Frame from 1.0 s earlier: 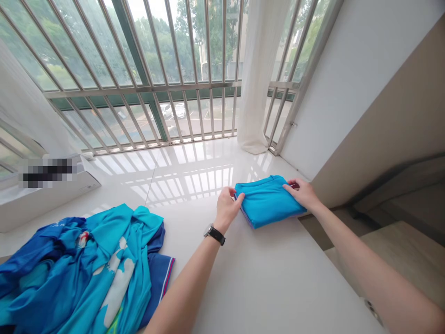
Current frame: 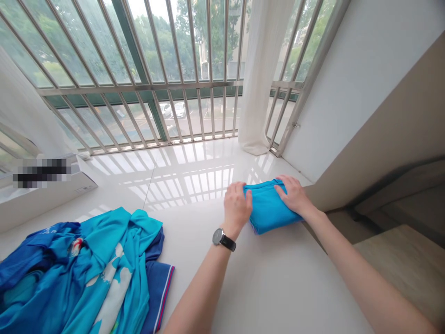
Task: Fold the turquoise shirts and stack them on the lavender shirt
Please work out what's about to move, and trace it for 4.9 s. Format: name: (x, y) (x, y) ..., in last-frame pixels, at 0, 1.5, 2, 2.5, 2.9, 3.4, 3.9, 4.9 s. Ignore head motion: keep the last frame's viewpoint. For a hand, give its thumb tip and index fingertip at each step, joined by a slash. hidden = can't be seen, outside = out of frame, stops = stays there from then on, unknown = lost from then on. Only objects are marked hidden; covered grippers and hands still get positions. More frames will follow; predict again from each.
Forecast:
turquoise T-shirt with green logo: (108, 276) (108, 312) (71, 332) (135, 296) (115, 332) outside outside outside
left hand: (250, 192)/(249, 185) (102, 265)/(96, 269) outside outside outside outside outside (126, 307)/(130, 301)
right hand: (276, 186)/(275, 179) (173, 280)/(172, 263) (138, 317)/(155, 258) (194, 272)/(196, 261) (229, 252)/(221, 232) (251, 244)/(229, 231) unknown

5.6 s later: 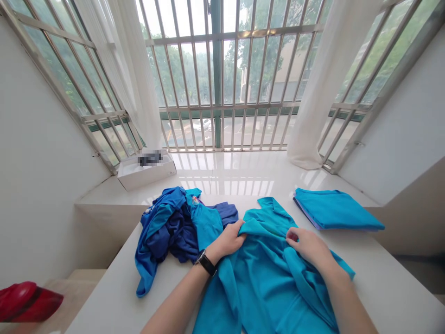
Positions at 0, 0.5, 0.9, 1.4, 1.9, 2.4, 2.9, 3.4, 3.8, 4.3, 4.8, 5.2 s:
turquoise T-shirt with green logo: (271, 276) (267, 282) (265, 282) (263, 274) (262, 276) (257, 279) (267, 283) (266, 284) (261, 306) outside outside outside
left hand: (249, 235)/(253, 231) (254, 253)/(255, 247) (253, 256)/(254, 249) (243, 244)/(244, 235) (238, 242)/(236, 229) (248, 236)/(244, 235) (243, 242)/(242, 232) (234, 221)/(230, 218) (225, 259)/(233, 247) outside (173, 235)/(182, 233) (188, 257)/(199, 254)
right hand: (289, 239)/(288, 243) (266, 233)/(255, 221) (262, 232)/(258, 227) (273, 230)/(273, 228) (270, 228)/(270, 230) (261, 235)/(257, 223) (270, 230)/(267, 222) (264, 241)/(269, 235) (254, 256)/(248, 253) (218, 327)/(224, 322) (289, 252)/(293, 246) (241, 310)/(227, 240)

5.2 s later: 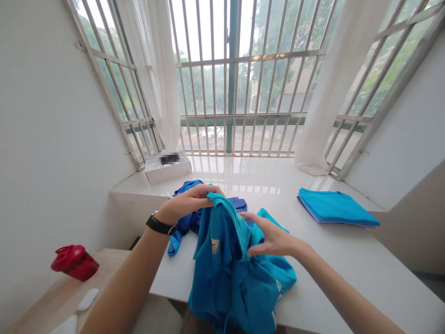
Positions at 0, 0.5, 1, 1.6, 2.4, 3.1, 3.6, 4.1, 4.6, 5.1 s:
turquoise T-shirt with green logo: (236, 269) (231, 262) (263, 260) (274, 260) (280, 257) (274, 253) (266, 250) (261, 254) (260, 249) (262, 248)
left hand: (221, 200)/(224, 206) (217, 191)/(220, 196) (218, 203)/(220, 201) (213, 209)/(212, 213) (191, 181)/(197, 177) (210, 185)/(213, 186) (216, 186)/(214, 190) (220, 196)/(219, 194) (235, 205)/(233, 201) (235, 202)/(233, 202)
right hand: (249, 256)/(239, 213) (261, 233)/(255, 230) (307, 203)/(299, 203) (333, 194)/(329, 195) unknown

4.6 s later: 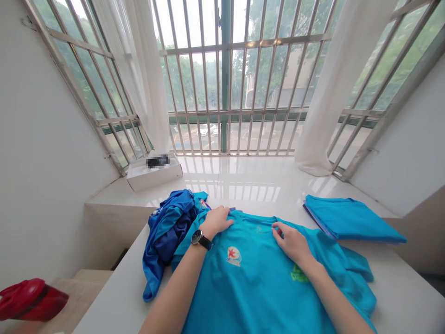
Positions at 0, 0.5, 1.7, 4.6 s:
left hand: (232, 220)/(230, 214) (231, 216)/(229, 216) (223, 204)/(223, 205) unknown
right hand: (274, 229)/(272, 229) (285, 228)/(286, 223) (286, 224)/(282, 219) (290, 228)/(287, 222)

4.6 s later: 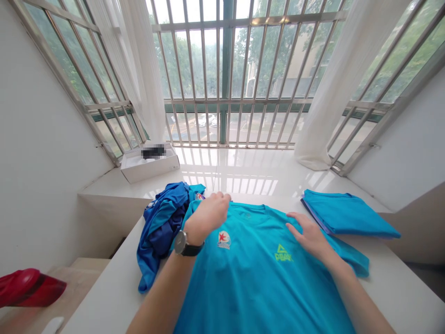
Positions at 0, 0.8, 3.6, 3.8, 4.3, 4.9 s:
turquoise T-shirt with green logo: (254, 272) (255, 273) (257, 285) (259, 286) (259, 284) (254, 281)
right hand: (288, 223)/(285, 216) (340, 251)/(349, 251) (369, 250)/(368, 250) (370, 249)/(367, 247) (387, 251)/(375, 247) (381, 254)/(372, 250)

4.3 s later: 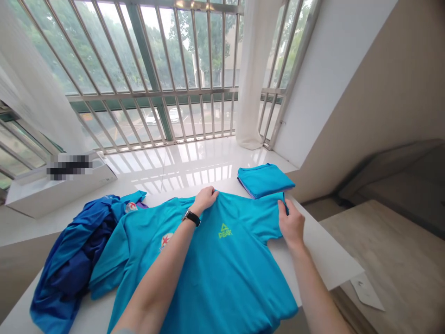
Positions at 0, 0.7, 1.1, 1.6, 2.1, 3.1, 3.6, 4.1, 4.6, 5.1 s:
turquoise T-shirt with green logo: (209, 264) (206, 264) (206, 269) (206, 268) (208, 270) (209, 270) (210, 263) (208, 248) (199, 256) (198, 253)
left hand: (217, 191)/(215, 196) (220, 193)/(218, 194) (223, 206)/(224, 206) (225, 210)/(218, 200) (226, 205)/(227, 198) (175, 206)/(177, 200) (168, 209)/(166, 208) (162, 188)/(162, 187) (142, 209)/(141, 202) (142, 214)/(141, 205)
right hand: (280, 201)/(278, 199) (280, 204)/(279, 202) (265, 199)/(263, 196) (260, 233)/(261, 229) (266, 250)/(265, 249) (243, 213)/(240, 212) (228, 202)/(228, 200) (224, 183)/(225, 183) (207, 197)/(215, 198) (212, 195)/(215, 200)

